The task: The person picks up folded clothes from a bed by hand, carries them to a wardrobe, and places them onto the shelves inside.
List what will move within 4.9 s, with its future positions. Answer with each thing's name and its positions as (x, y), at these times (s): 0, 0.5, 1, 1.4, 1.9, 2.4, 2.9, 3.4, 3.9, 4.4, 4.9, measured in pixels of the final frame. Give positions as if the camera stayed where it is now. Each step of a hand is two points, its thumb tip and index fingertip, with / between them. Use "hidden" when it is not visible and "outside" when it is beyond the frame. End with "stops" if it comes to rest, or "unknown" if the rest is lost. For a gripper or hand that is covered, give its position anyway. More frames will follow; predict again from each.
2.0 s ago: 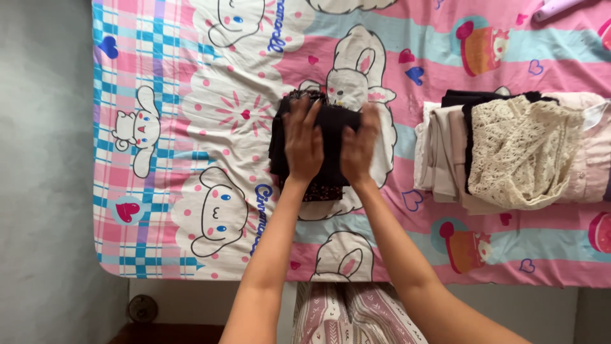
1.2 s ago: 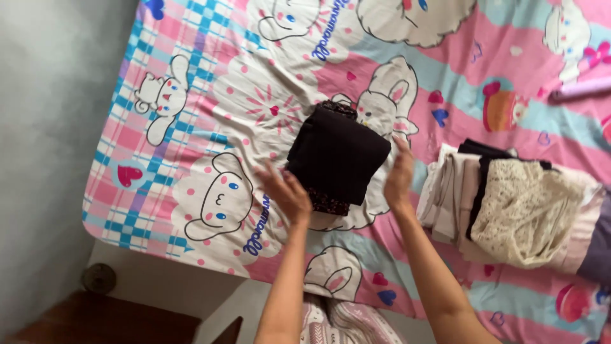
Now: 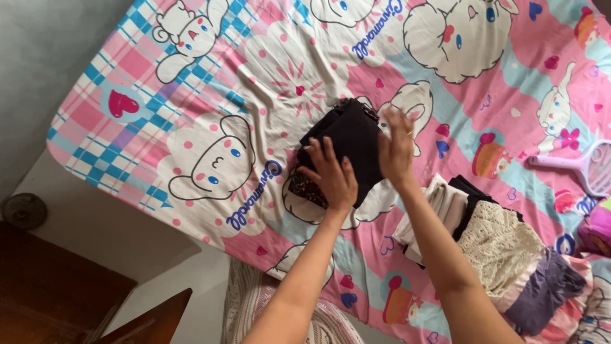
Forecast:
folded black garment: (344, 151) (344, 151) (344, 151) (344, 151) (344, 151) (352, 152) (354, 160) (368, 182) (382, 210) (375, 271) outside
left hand: (346, 159)/(325, 140) (353, 193)/(327, 152) (408, 165)/(417, 148) (356, 101)/(354, 99) (357, 175)/(337, 156) (347, 166)/(314, 158) (371, 186)/(350, 145) (394, 247)/(396, 180) (437, 326)/(426, 243) outside outside
right hand: (383, 132)/(385, 112) (418, 128)/(425, 115) (390, 161)/(415, 153) (378, 218)/(389, 206) (425, 163)/(444, 149) (389, 147)/(412, 116) (396, 175)/(406, 145) (429, 238)/(448, 185) (485, 343)/(507, 265) outside outside

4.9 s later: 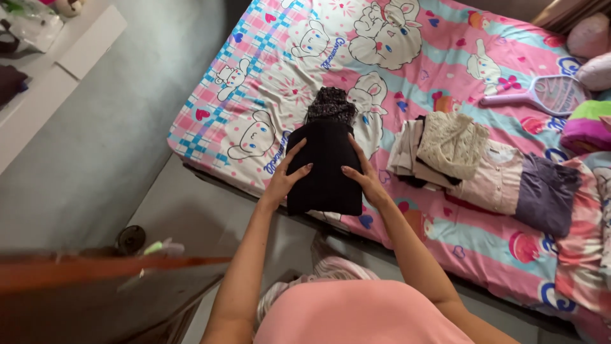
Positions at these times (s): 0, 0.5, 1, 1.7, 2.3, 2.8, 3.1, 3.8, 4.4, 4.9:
folded black garment: (325, 168) (347, 225) (395, 283) outside outside outside outside outside outside outside
left hand: (312, 168)/(306, 141) (334, 240)/(330, 206) (398, 326)/(387, 283) outside outside outside outside outside outside outside
right hand: (341, 169)/(349, 135) (370, 247)/(378, 205) (439, 326)/(439, 274) outside outside outside outside outside outside outside

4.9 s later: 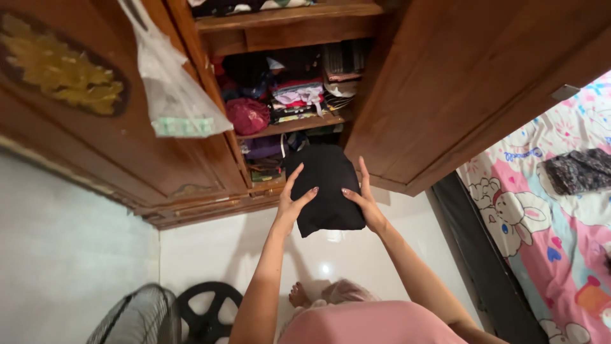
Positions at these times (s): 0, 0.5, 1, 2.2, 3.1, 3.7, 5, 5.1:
folded black garment: (325, 189) (333, 154) (334, 118) (344, 88) (352, 86) (340, 91) (339, 103) (338, 101)
left hand: (316, 190)/(303, 165) (326, 154)/(314, 134) (324, 119)/(315, 103) (334, 75)/(327, 67) (342, 73)/(329, 66) (331, 76)/(319, 71) (322, 103)/(325, 103) (320, 99)/(327, 99)
right hand: (344, 192)/(358, 160) (348, 157)/(352, 133) (356, 115)/(366, 102) (371, 90)/(355, 83) (378, 74)/(366, 69) (362, 89)/(350, 80) (341, 98)/(352, 72) (344, 91)/(352, 72)

